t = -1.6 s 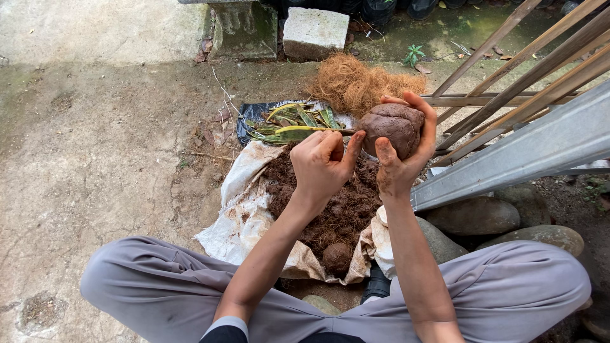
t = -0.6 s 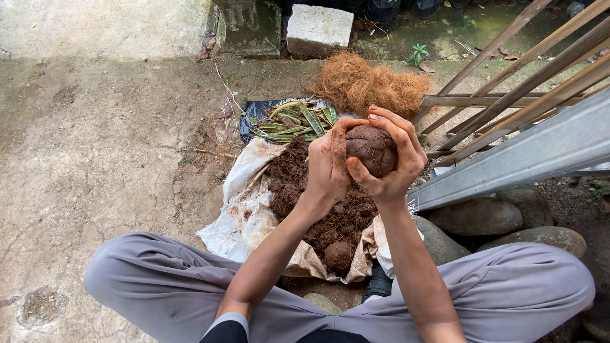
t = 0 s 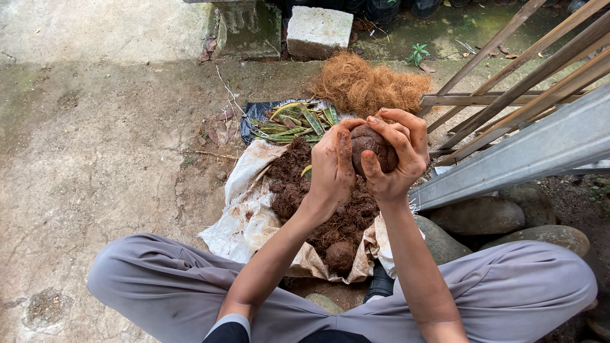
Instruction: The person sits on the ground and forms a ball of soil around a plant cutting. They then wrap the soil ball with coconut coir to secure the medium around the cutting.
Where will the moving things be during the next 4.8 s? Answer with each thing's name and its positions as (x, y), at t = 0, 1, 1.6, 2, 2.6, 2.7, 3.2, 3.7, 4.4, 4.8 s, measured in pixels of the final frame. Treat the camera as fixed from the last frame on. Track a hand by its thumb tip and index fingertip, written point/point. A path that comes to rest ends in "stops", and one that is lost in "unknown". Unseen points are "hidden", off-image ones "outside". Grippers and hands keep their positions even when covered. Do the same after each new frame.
soil ball with snake plant cutting: (371, 150) (386, 147) (379, 145) (380, 146) (378, 144) (372, 140) (374, 137) (368, 130) (356, 140) (349, 148)
left hand: (347, 131)/(364, 126) (393, 183)/(392, 124) (394, 179)/(397, 135) (392, 177)/(392, 131) (390, 177)/(364, 103) (391, 176)/(369, 103) (389, 174)/(359, 100) (381, 165)/(363, 99) (361, 150)/(364, 116) (364, 150)/(366, 133)
right hand: (364, 153)/(374, 120) (443, 131)/(404, 97) (430, 127)/(394, 105) (430, 125)/(391, 108) (428, 127)/(391, 109) (408, 123)/(381, 104) (397, 126)/(388, 97) (405, 116)/(380, 96) (376, 135)/(382, 97) (408, 122)/(356, 107)

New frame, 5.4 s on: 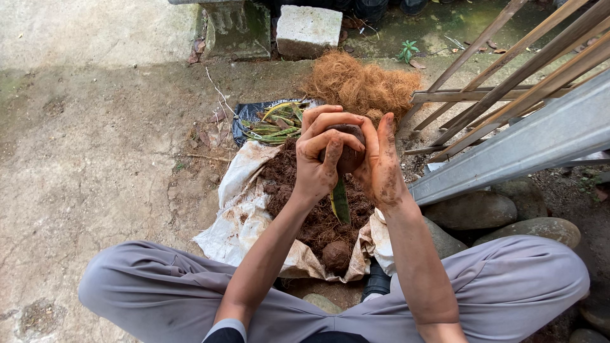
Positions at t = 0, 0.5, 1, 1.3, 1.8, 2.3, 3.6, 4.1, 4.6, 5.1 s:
soil ball with snake plant cutting: (344, 149) (344, 147) (345, 144) (344, 146) (342, 150) (342, 144) (347, 139) (353, 140) (350, 143) (349, 143)
left hand: (349, 139)/(362, 145) (348, 135)/(360, 138) (342, 129)/(353, 112) (339, 130)/(351, 114) (322, 127)/(354, 133) (318, 126)/(339, 106) (331, 133)/(333, 86) (340, 127)/(350, 97) (346, 142)/(344, 107) (346, 138)/(341, 107)
right hand: (395, 116)/(343, 112) (381, 118)/(342, 112) (351, 138)/(346, 109) (359, 129)/(343, 116) (385, 118)/(343, 110) (353, 132)/(350, 113) (370, 119)/(346, 111) (359, 130)/(356, 110) (355, 139)/(353, 108) (355, 133)/(348, 107)

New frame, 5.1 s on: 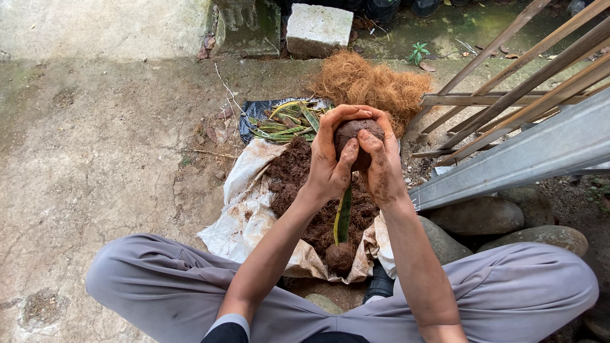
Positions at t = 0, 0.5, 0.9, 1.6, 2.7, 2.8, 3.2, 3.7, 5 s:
soil ball with snake plant cutting: (358, 144) (353, 145) (358, 146) (373, 138) (361, 142) (359, 142) (344, 139) (344, 144) (344, 135)
left hand: (356, 139)/(352, 107) (348, 133)/(346, 110) (333, 138)/(357, 115) (394, 164)/(375, 108) (361, 137)/(367, 91) (368, 141)/(372, 98) (354, 130)/(352, 119) (331, 120)/(347, 116) (335, 122)/(346, 99)
right hand: (365, 133)/(358, 107) (371, 130)/(357, 109) (353, 145)/(356, 109) (414, 110)/(369, 102) (402, 105)/(358, 106) (396, 109)/(360, 107) (407, 115)/(359, 99) (357, 141)/(351, 100) (376, 124)/(354, 110)

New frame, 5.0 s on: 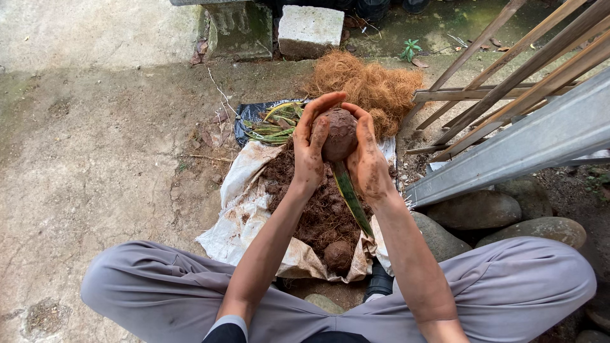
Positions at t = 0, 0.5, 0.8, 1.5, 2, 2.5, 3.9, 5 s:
soil ball with snake plant cutting: (335, 134) (336, 138) (346, 130) (348, 138) (345, 141) (341, 143) (330, 141) (349, 137)
left hand: (325, 122)/(336, 98) (343, 145)/(339, 105) (340, 142)/(339, 103) (364, 159)/(349, 109) (355, 154)/(348, 117) (359, 145)/(349, 115) (321, 127)/(333, 127) (325, 132)/(349, 109)
right hand: (366, 122)/(345, 109) (360, 123)/(339, 113) (364, 124)/(355, 101) (366, 115)/(355, 105) (391, 120)/(353, 112) (366, 122)/(359, 106) (355, 126)/(333, 113) (338, 124)/(342, 118)

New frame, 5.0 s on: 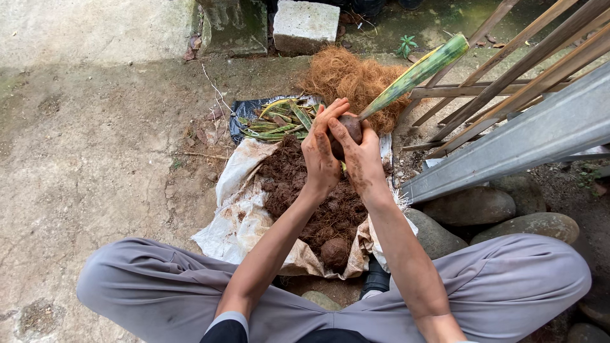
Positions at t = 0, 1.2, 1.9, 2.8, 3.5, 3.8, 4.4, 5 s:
soil ball with snake plant cutting: (345, 134) (319, 130) (314, 131) (330, 149) (329, 153) (328, 153) (325, 150) (322, 135)
left hand: (321, 129)/(345, 106) (299, 113)/(316, 108) (289, 99)/(323, 110) (319, 130)/(326, 130) (318, 135)/(326, 134) (317, 135)/(324, 135) (314, 132)/(323, 132) (307, 117)/(324, 111)
right hand: (335, 121)/(338, 115) (317, 135)/(329, 93) (390, 98)/(386, 92) (347, 142)/(383, 104) (357, 139)/(377, 111) (366, 119)/(372, 116) (406, 104)/(393, 102) (418, 112)/(412, 114)

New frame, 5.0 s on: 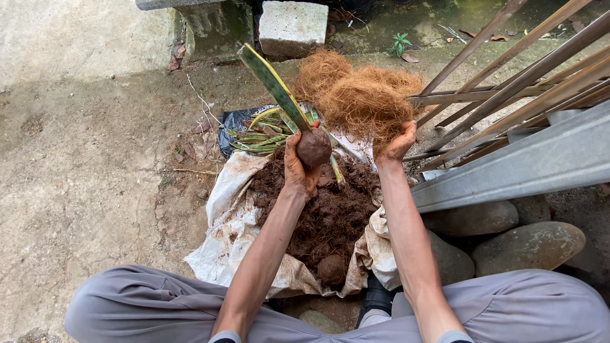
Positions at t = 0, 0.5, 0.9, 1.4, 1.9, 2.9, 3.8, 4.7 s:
soil ball with snake plant cutting: (314, 148) (304, 148) (289, 147) (289, 152) (318, 158) (363, 134) (349, 123) (304, 138)
clump of coconut coir: (365, 107) (350, 117) (354, 106) (333, 146) (339, 174) (337, 147) (311, 140) (298, 154)
left hand: (297, 131)/(314, 121) (285, 133)/(302, 122) (271, 136)/(284, 116) (270, 142)/(284, 120) (314, 150)/(318, 131) (318, 172)/(313, 146) (260, 151)/(298, 141) (291, 141)/(313, 130)
right hand: (413, 118)/(408, 120) (405, 125)/(382, 105) (380, 110)/(405, 118) (358, 128)/(371, 112) (342, 157)/(349, 120) (394, 133)/(390, 126) (358, 123)/(375, 101) (338, 129)/(346, 112)

